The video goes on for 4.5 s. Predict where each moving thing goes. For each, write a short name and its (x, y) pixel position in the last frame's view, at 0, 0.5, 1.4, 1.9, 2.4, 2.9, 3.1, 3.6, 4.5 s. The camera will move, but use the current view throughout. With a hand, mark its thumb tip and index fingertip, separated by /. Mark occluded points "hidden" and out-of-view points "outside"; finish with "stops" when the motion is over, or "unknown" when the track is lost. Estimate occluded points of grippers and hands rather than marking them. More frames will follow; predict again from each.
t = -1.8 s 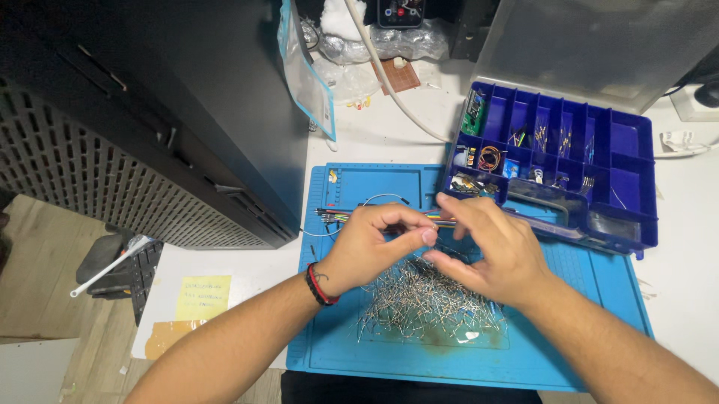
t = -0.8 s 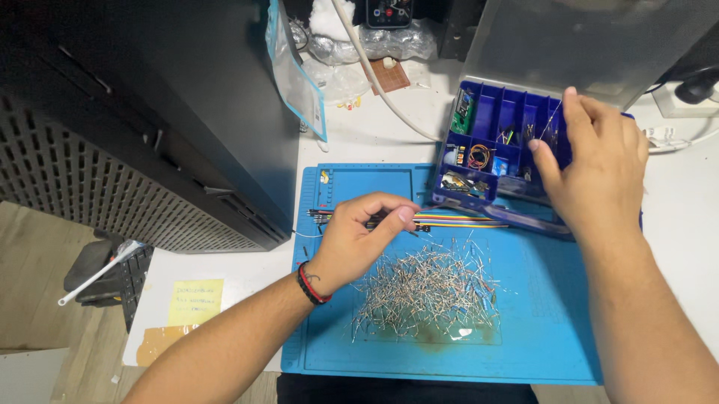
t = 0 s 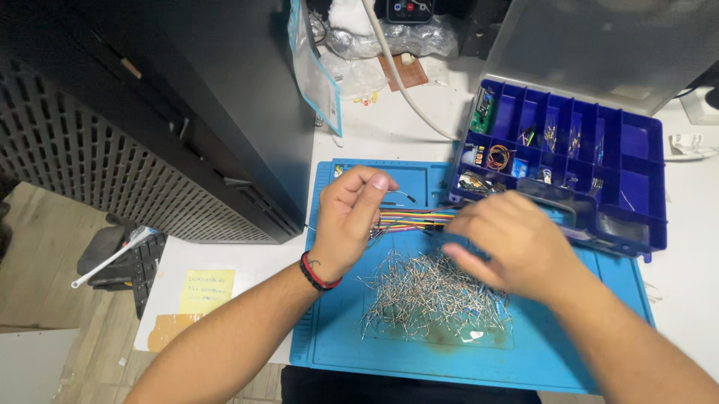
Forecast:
pile of loose resistors: (433, 295) (411, 304) (421, 303) (421, 304) (411, 300) (428, 292) (424, 294) (440, 292) (440, 292)
small resistor with thin leads: hidden hidden hidden hidden hidden hidden hidden (414, 258) (443, 233)
left hand: (379, 177)/(395, 188) (363, 177)/(389, 199) (385, 251)/(477, 281) (393, 260)/(479, 268) (324, 211)/(395, 159) (336, 167)/(374, 192) (345, 168)/(376, 193) (391, 190)/(410, 208) (433, 229)/(442, 224)
right hand: (444, 249)/(449, 232) (401, 298)/(386, 252) (401, 329)/(406, 263) (411, 279)/(407, 261) (402, 282)/(407, 234) (384, 312)/(382, 303) (389, 299)/(388, 294) (419, 260)/(415, 257) (441, 244)/(448, 232)

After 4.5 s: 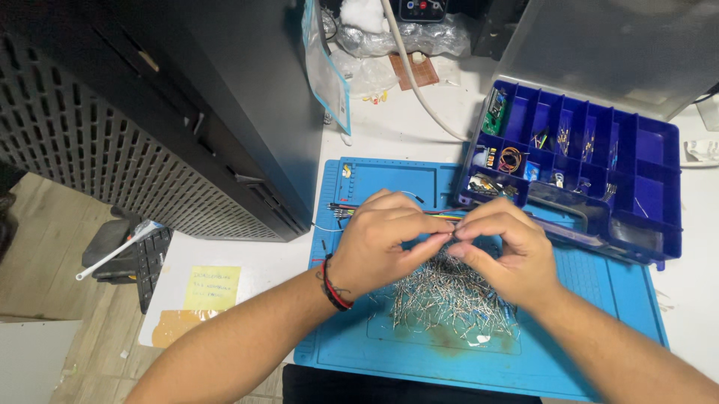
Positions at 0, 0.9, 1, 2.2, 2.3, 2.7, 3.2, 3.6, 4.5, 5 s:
left hand: (444, 232)/(452, 227) (445, 238)/(443, 246) (445, 237)/(446, 241) (445, 235)/(444, 236) (446, 235)/(448, 236) (447, 235)/(453, 233) (445, 231)/(449, 228) (440, 227)/(443, 224) (445, 232)/(450, 226) (445, 230)/(450, 225)
right hand: (450, 247)/(458, 235) (450, 246)/(456, 244) (450, 248)/(456, 245) (457, 234)/(459, 226) (457, 239)/(461, 229) (458, 236)/(458, 232) (460, 226)/(458, 228) (464, 225)/(464, 220) (460, 229)/(455, 230) (460, 228)/(458, 230)

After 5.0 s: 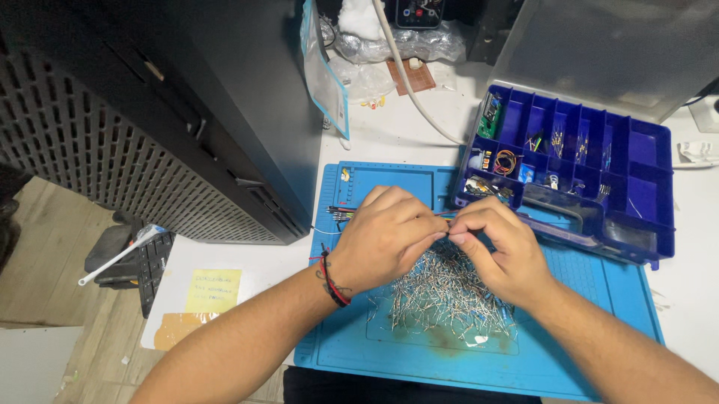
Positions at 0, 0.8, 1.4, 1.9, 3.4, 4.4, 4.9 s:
left hand: (441, 231)/(446, 226) (441, 230)/(449, 230) (445, 244)/(450, 245) (443, 239)/(449, 239) (423, 212)/(433, 208) (414, 247)/(404, 249) (422, 238)/(414, 239)
right hand: (456, 229)/(454, 231) (465, 234)/(470, 211) (459, 234)/(450, 236) (468, 228)/(456, 222) (572, 150)/(615, 88) (480, 220)/(486, 209) (468, 230)/(468, 225)

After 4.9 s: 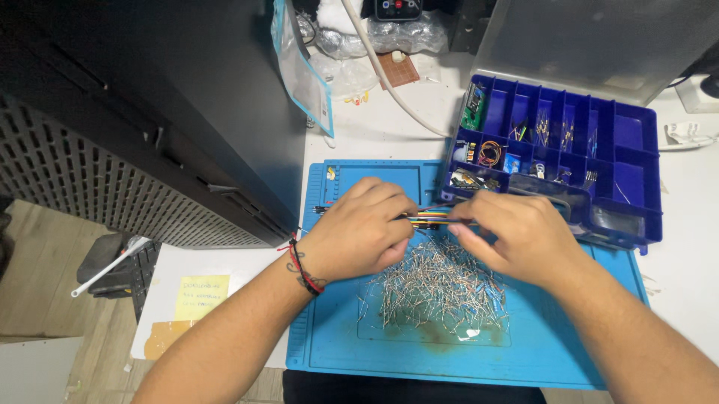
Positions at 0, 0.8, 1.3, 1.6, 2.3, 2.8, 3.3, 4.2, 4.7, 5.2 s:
small resistor with thin leads: (433, 221) (439, 234) (436, 229) (437, 230) (441, 238) (440, 236) (440, 243) (443, 239) (438, 229) (438, 231)
left hand: (408, 234)/(401, 235) (434, 237)/(437, 230) (430, 231)/(429, 234) (430, 233)/(427, 235) (432, 239)/(439, 235) (432, 237)/(441, 230) (434, 241)/(441, 237) (436, 241)/(441, 240) (434, 234)/(440, 220) (434, 238)/(433, 232)
right hand: (454, 224)/(454, 218) (447, 232)/(447, 232) (443, 230)/(446, 227) (442, 229)/(446, 229) (437, 237)/(444, 238) (443, 238)/(444, 239) (442, 242)/(446, 244) (442, 240)/(445, 240) (444, 226)/(441, 223) (441, 230)/(438, 227)

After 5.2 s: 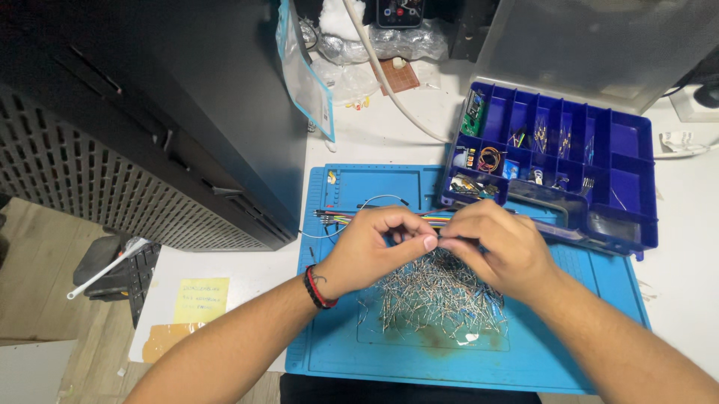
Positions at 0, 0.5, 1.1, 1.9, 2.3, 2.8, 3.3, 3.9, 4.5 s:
left hand: (434, 244)/(433, 237) (429, 245)/(428, 243) (433, 245)/(435, 238) (435, 247)/(434, 244) (433, 242)/(437, 241) (433, 246)/(433, 245) (429, 242)/(431, 243) (431, 239)/(437, 237) (427, 229)/(439, 227)
right hand: (441, 236)/(438, 233) (453, 233)/(445, 237) (445, 241)/(442, 241) (445, 238)/(441, 246) (446, 235)/(443, 237) (443, 239)/(438, 242) (447, 232)/(444, 232) (445, 238)/(439, 219) (427, 255)/(433, 202)

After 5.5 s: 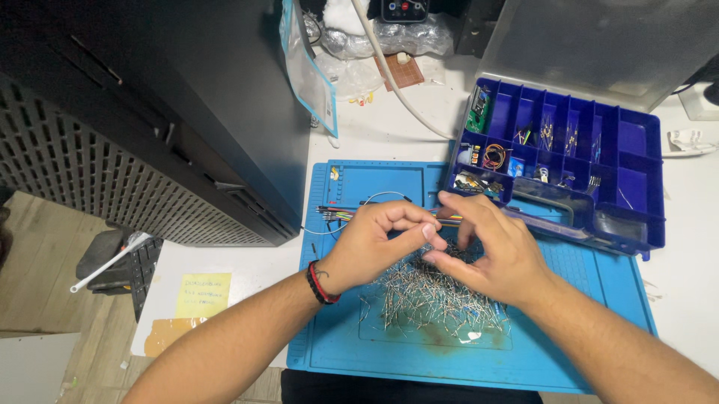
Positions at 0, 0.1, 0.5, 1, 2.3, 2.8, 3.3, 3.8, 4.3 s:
small resistor with thin leads: (434, 227) (434, 227) (462, 202) (612, 136) hidden hidden hidden hidden hidden
small resistor with thin leads: hidden hidden hidden hidden hidden (444, 255) (444, 240) stops
left hand: (431, 228)/(443, 223) (432, 229)/(444, 226) (422, 220)/(436, 205) (431, 236)/(439, 219) (425, 262)/(417, 264) (441, 274)/(439, 255) (432, 240)/(441, 235) (436, 246)/(443, 242) (439, 245)/(442, 240)
right hand: (433, 249)/(440, 197) (432, 249)/(440, 198) (458, 222)/(473, 171) (600, 155)/(627, 106) (451, 282)/(450, 275) (451, 253)/(451, 251) (450, 239)/(448, 234) stops

